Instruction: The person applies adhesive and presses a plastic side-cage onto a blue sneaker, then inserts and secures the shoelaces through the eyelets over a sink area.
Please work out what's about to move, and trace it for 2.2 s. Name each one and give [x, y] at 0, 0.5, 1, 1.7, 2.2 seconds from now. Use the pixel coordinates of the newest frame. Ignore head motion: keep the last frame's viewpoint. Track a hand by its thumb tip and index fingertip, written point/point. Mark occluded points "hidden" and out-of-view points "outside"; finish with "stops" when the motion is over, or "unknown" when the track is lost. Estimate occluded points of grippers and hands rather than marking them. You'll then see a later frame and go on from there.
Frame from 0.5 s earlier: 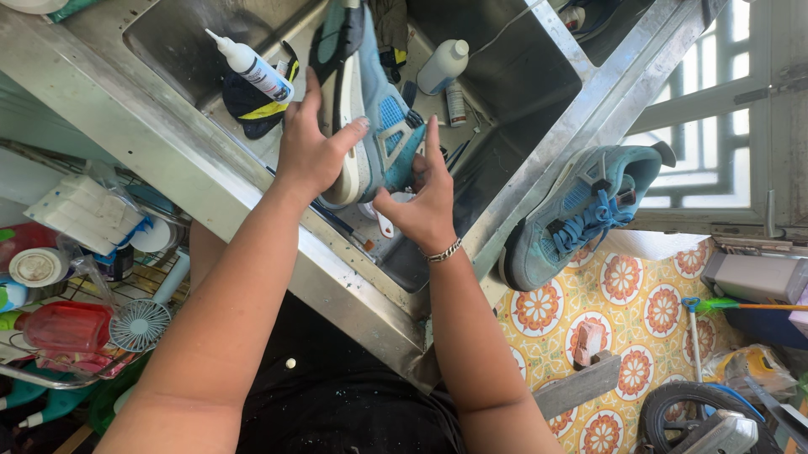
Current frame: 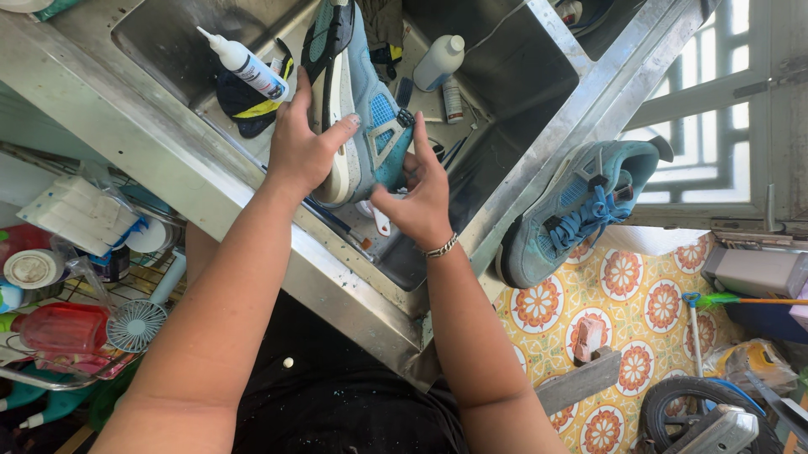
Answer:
right hand: [377, 186]/[425, 110] [375, 186]/[424, 110] [370, 189]/[420, 111] [375, 182]/[416, 110] [380, 175]/[411, 120]

